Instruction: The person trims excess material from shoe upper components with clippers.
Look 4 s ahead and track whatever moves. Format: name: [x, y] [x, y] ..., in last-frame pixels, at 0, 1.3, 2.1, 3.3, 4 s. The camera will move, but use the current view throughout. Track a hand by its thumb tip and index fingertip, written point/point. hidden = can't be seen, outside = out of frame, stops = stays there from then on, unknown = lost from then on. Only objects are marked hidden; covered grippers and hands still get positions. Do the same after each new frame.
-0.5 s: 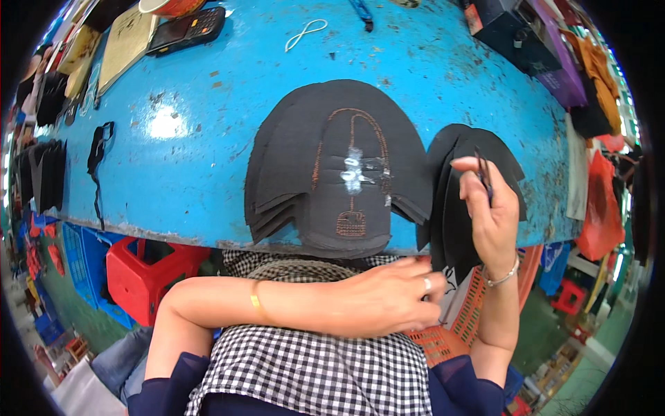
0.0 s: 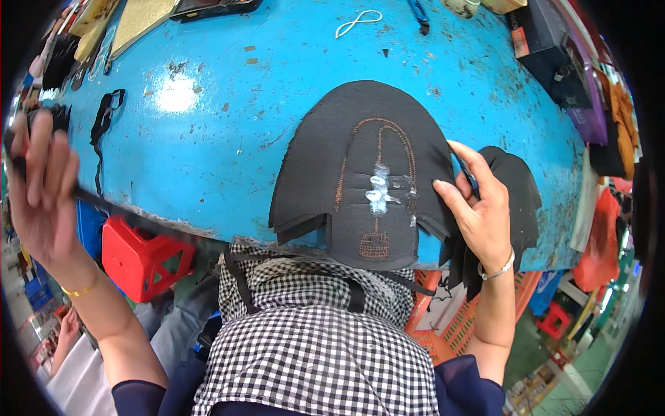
blue-handled thread clippers: [470, 183] [407, 219] [421, 195] [459, 158] [537, 225]
long black ribbon: [156, 224] [380, 206] [380, 171] [262, 157] [277, 175]
black shoe upper with orange stitching: [374, 175] [374, 175] [374, 175] [402, 159] [502, 193]
left hand: [30, 159]/[43, 136] [376, 190]/[378, 187] [370, 154]/[374, 144] [357, 46]/[350, 45] [376, 193]/[373, 186]
right hand: [437, 183]/[450, 146] [419, 228]/[419, 216] [417, 199]/[430, 182] [443, 187]/[450, 158] [529, 236]/[529, 224]

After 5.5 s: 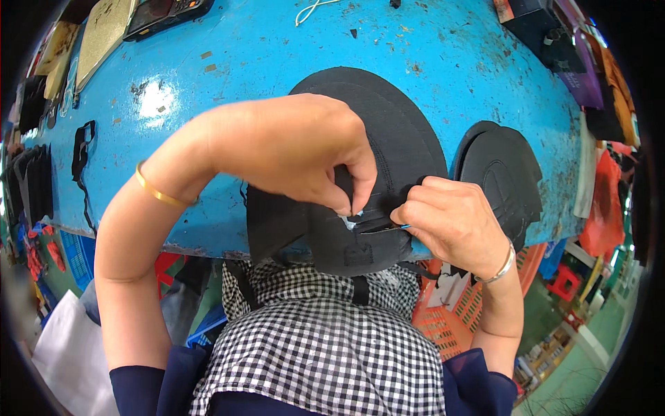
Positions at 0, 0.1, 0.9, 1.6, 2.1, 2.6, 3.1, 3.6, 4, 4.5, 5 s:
blue-handled thread clippers: [387, 225] [386, 225] [394, 181] [449, 179] [432, 179] [433, 177] [377, 239] [344, 256] [511, 222] [563, 231] [473, 174]
long black ribbon: [245, 196] [348, 193] [352, 162] [347, 200] [258, 191] [354, 228] [230, 213] [204, 190] [203, 199] [222, 212] [361, 178]
black shoe upper with dark stitching: [379, 172] [379, 172] [379, 172] [379, 172] [379, 172] [379, 172] [379, 172] [379, 172] [456, 177] [502, 176] [502, 176]
left hand: [333, 210]/[345, 199] [333, 203]/[343, 190] [342, 161]/[345, 146] [348, 204]/[349, 195] [333, 223]/[348, 208] [347, 218]/[362, 203] [295, 153]/[262, 168] [164, 83]/[170, 116] [131, 109]/[164, 79] [200, 129]/[194, 130] [357, 186]/[353, 175]
right hand: [405, 224]/[413, 220] [404, 224]/[412, 219] [407, 178]/[409, 172] [437, 187]/[443, 181] [419, 186]/[421, 189] [421, 183]/[421, 188] [388, 233]/[382, 224] [358, 260]/[359, 209] [469, 209]/[470, 187] [565, 229]/[562, 212] [461, 180]/[462, 173]

